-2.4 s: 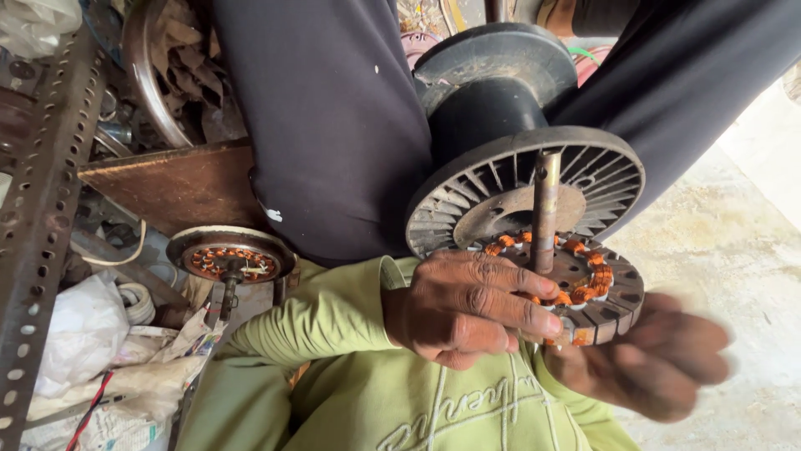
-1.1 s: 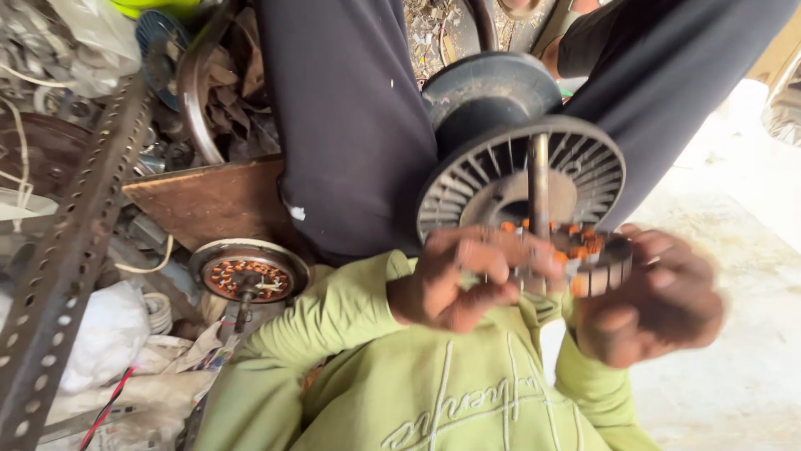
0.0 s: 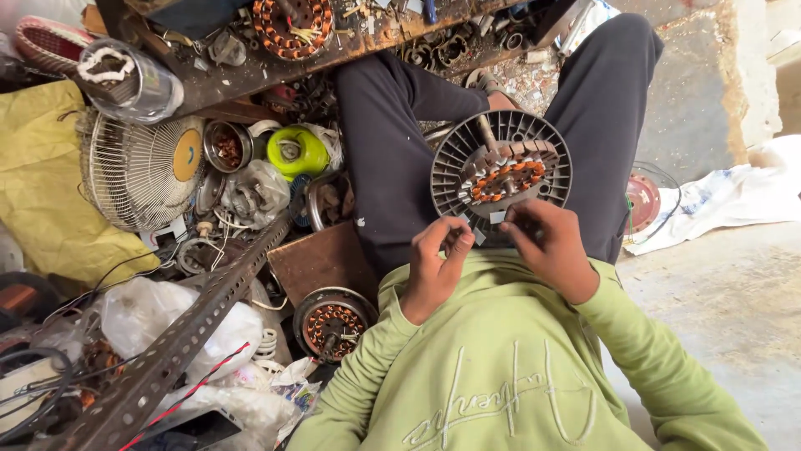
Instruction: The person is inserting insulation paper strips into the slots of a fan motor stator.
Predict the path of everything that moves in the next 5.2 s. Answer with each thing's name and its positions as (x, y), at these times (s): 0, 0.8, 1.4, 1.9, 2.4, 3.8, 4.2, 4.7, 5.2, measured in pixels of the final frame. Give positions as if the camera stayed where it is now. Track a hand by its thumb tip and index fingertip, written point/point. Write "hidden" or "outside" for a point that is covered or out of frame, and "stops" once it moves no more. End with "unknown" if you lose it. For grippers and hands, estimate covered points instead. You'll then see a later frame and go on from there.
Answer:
small white insulation paper strip: (497, 217) (475, 234) (468, 226) (463, 221) (461, 221) (484, 271) (511, 275) (506, 271) (516, 280)
left hand: (472, 233)/(467, 231) (467, 230)/(464, 226) (444, 221)/(438, 214) (442, 214)/(438, 207) (440, 218)/(429, 203) (462, 253)/(449, 226) (499, 266)/(488, 234) (502, 261)/(496, 231) (503, 271)/(505, 256)
right hand: (506, 227)/(513, 218) (486, 238)/(489, 244) (480, 241)/(479, 240) (493, 236)/(493, 234) (486, 245)/(489, 225) (504, 292)/(507, 270) (516, 287)/(521, 261) (510, 276)/(517, 255) (514, 288)/(530, 278)

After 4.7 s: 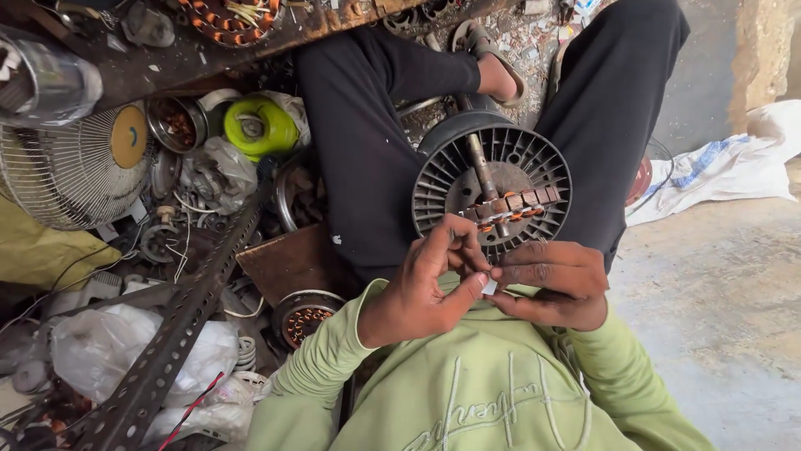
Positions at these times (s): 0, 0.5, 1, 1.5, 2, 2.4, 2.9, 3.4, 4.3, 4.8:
copper-wound fan stator with shaft: (501, 208) (501, 208) (519, 232) (541, 232) (550, 229) (553, 235) (546, 233) (540, 234) (533, 227) (535, 228)
small white insulation paper strip: (489, 287) (499, 296) (542, 240) (555, 247) (565, 262) (563, 260) (561, 259) (560, 258) (553, 240) (555, 238)
left hand: (485, 276)/(480, 244) (487, 284)/(488, 270) (505, 239)/(508, 212) (532, 246)/(522, 234) (532, 249)/(523, 250) (522, 265)/(517, 267) (531, 276)/(520, 263) (530, 278)/(513, 268) (520, 257)/(500, 222) (525, 258)/(508, 239)
right hand: (494, 288)/(502, 269) (498, 304)/(514, 296) (535, 246)/(558, 248) (552, 243)/(578, 244) (574, 261)/(586, 250) (581, 272)/(598, 267) (566, 267)/(592, 252) (559, 265)/(588, 250) (554, 259)/(586, 239) (554, 241)/(580, 234)

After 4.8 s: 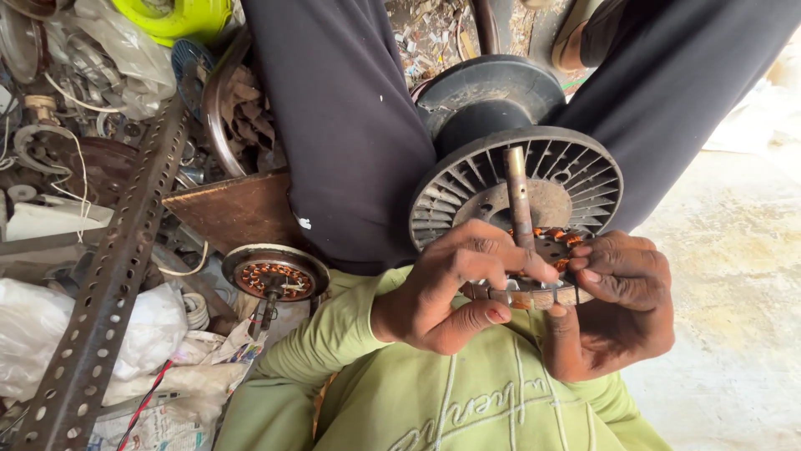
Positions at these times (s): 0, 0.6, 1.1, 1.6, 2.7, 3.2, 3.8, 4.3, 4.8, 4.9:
copper-wound fan stator with shaft: (528, 267) (526, 267) (522, 275) (521, 279) (519, 276) (501, 299) stops
small white insulation paper strip: hidden hidden hidden hidden hidden (458, 280) (426, 334) (449, 329) (451, 334) (459, 339)
left hand: (512, 308)/(493, 288) (510, 311)/(503, 285) (500, 310)/(508, 265) (505, 317)/(512, 254) (460, 293)/(470, 245) (362, 277)/(368, 268) (421, 327)/(419, 310) (447, 348)/(434, 333) (449, 359)/(443, 351) (450, 364)/(443, 355)
right hand: (552, 289)/(587, 282) (555, 286)/(589, 274) (551, 289)/(589, 274) (540, 302)/(585, 279) (492, 307)/(496, 293) (463, 299)/(450, 285) (440, 362)/(439, 344) (454, 318)/(461, 323) (463, 311)/(466, 319) (473, 319)/(476, 326)

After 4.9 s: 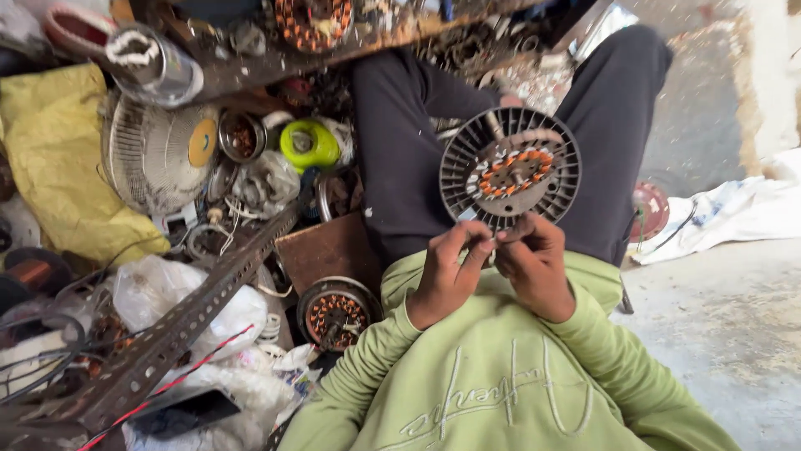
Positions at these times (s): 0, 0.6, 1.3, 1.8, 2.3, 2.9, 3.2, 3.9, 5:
copper-wound fan stator with shaft: (512, 169) (512, 169) (512, 169) (512, 169) (512, 169) (544, 183) (544, 194) (544, 202) (536, 209)
small white insulation paper strip: (496, 241) (493, 234) (503, 241) (508, 237) (518, 246) (550, 226) (565, 217) hidden (545, 199)
left hand: (489, 240)/(484, 239) (482, 235)/(474, 225) (497, 237)/(499, 229) (498, 238)/(496, 234) (506, 239)/(512, 232) (528, 180)/(544, 151) (538, 192)/(547, 162) (532, 225)/(536, 174) (514, 244)/(509, 178)
right hand: (506, 240)/(508, 243) (497, 241)/(502, 233) (509, 242)/(510, 248) (512, 239)/(511, 244) (523, 249)/(534, 233) (561, 193)/(578, 194) (573, 212)/(579, 200) (548, 236)/(569, 236) (548, 223)/(585, 211)

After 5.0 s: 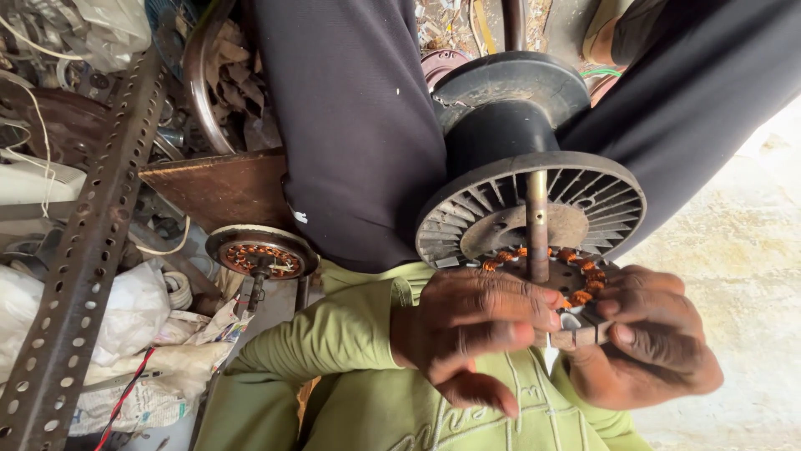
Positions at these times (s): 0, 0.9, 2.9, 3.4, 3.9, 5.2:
copper-wound fan stator with shaft: (542, 294) (560, 313) (562, 339) stops
small white insulation paper strip: hidden hidden hidden hidden (550, 132) (500, 415)
left hand: (509, 424)/(527, 331) (472, 318)/(523, 247) (162, 382)/(122, 390) (161, 384)/(122, 390) (168, 394)/(120, 397) (441, 424)/(437, 404)
right hand: (558, 328)/(621, 333) (518, 336)/(525, 344) unknown

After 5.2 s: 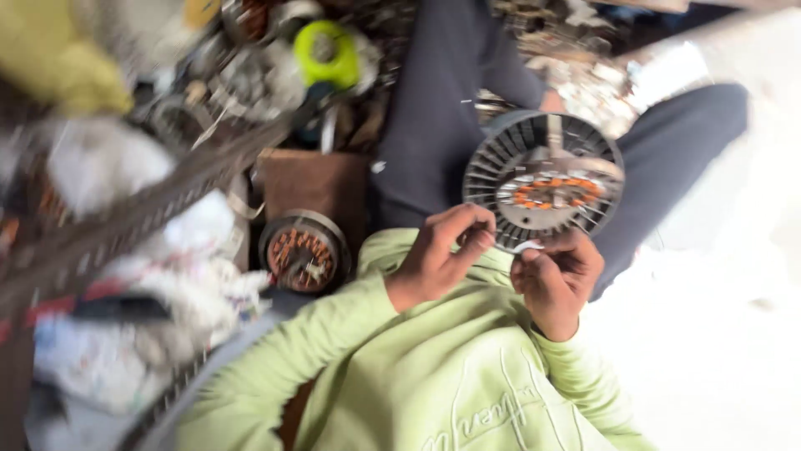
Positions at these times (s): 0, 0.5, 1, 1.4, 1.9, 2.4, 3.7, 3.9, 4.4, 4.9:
copper-wound fan stator with shaft: (556, 190) (556, 190) (556, 190) (556, 190) (575, 211) (577, 220) (580, 202) (570, 215) (554, 233) (554, 228)
small white insulation paper strip: (526, 247) (544, 246) (520, 254) (544, 255) (590, 227) (586, 240) (592, 218) (594, 214) (574, 243) (574, 238)
left hand: (491, 235)/(488, 230) (542, 245)/(535, 244) (518, 249)/(516, 246) (537, 246)/(541, 239) (585, 208)/(605, 184) (574, 230)/(594, 193) (553, 225)/(571, 182) (547, 233)/(568, 195) (534, 259)/(528, 250) (525, 247)/(526, 232)
right hand: (538, 250)/(545, 252) (544, 254)/(556, 250) (532, 255)/(539, 261) (534, 269)/(550, 255) (586, 225)/(606, 233) (583, 241)/(602, 236) (580, 253)/(612, 261) (583, 239)/(606, 237) (573, 257)/(598, 256) (558, 260)/(599, 257)

